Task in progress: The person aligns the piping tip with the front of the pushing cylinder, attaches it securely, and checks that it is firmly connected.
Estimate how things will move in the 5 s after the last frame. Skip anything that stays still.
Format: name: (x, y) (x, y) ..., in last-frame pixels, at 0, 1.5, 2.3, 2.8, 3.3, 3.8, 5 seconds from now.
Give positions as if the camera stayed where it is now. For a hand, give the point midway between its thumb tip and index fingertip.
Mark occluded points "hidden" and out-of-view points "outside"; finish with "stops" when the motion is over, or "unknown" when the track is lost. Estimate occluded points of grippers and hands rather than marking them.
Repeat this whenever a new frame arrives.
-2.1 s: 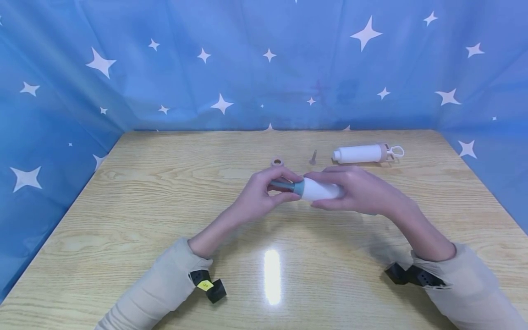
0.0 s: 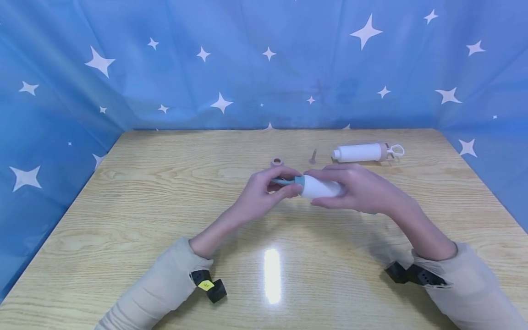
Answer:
white and teal piping syringe: (319, 188) (319, 188) (319, 188) (319, 187) (318, 180) (312, 173) (302, 178)
left hand: (308, 183) (309, 185) (308, 188) (307, 185) (300, 177) (289, 168) (281, 173)
right hand: (318, 191) (317, 191) (316, 193) (317, 191) (323, 184) (328, 179) (329, 184)

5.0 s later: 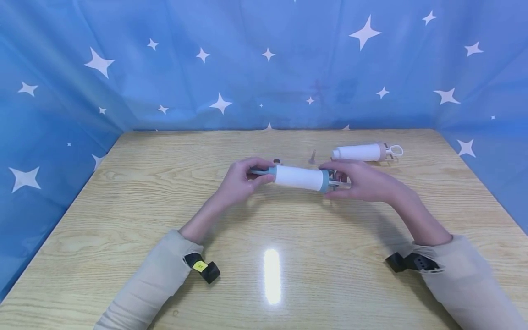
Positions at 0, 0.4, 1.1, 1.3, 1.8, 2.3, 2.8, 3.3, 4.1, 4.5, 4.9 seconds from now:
white and teal piping syringe: (301, 179) (300, 183) (299, 190) stops
left hand: (281, 173) (281, 180) (280, 190) (279, 190) (279, 188) (278, 183) (277, 177) (277, 169) (284, 162) (285, 158) (284, 157)
right hand: (329, 185) (329, 188) (329, 194) (328, 193) (328, 191) (329, 186) (332, 174) (339, 158) (336, 154) (330, 152) (326, 152)

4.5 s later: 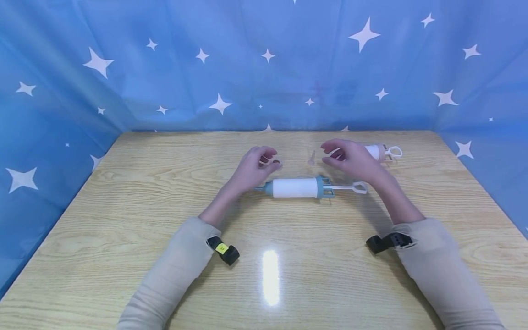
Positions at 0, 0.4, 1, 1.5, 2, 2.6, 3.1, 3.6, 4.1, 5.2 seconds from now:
pink coupler ring: (276, 164) (276, 164) (276, 164) (276, 163) (273, 165) (273, 166) (272, 162) (277, 160) (284, 163) (289, 176)
long pink piping tip: (312, 159) (312, 159) (312, 159) (313, 160) (313, 164) (315, 160) (316, 150) (314, 152) (307, 154) (319, 172)
left hand: (284, 159) (284, 158) (286, 158) (287, 162) (285, 166) (283, 166) (283, 162) (285, 161) (291, 164) (296, 177)
right hand: (330, 154) (326, 153) (319, 154) (322, 158) (321, 166) (322, 159) (323, 148) (318, 152) (314, 157) (324, 179)

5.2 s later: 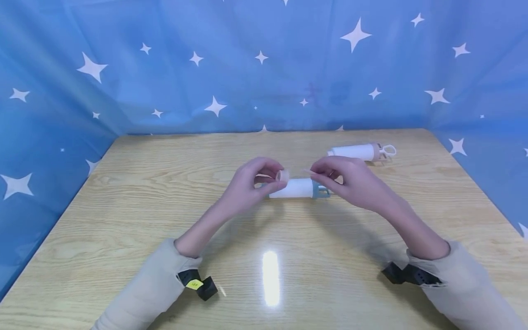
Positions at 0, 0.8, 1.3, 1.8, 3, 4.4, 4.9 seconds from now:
pink coupler ring: (283, 176) (292, 182) (295, 183) (294, 181) (293, 178) (296, 182) (296, 182)
long pink piping tip: (313, 171) (302, 181) (299, 184) (296, 183) (290, 179) stops
left hand: (291, 177) (298, 184) (301, 186) (300, 185) (300, 182) (303, 185) (303, 186)
right hand: (318, 179) (311, 186) (307, 189) (307, 188) stops

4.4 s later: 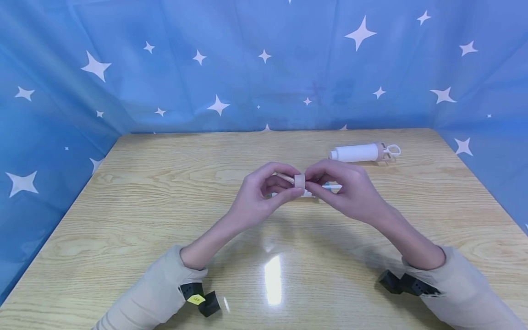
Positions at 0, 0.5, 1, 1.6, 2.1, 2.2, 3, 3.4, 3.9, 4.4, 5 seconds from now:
long pink piping tip: (291, 180) (291, 180) (290, 180) (287, 188) stops
right hand: (312, 185) (312, 184) (312, 184) (314, 184) (315, 184) (314, 185) (314, 184) (316, 182) (322, 176) (329, 167) (340, 156)

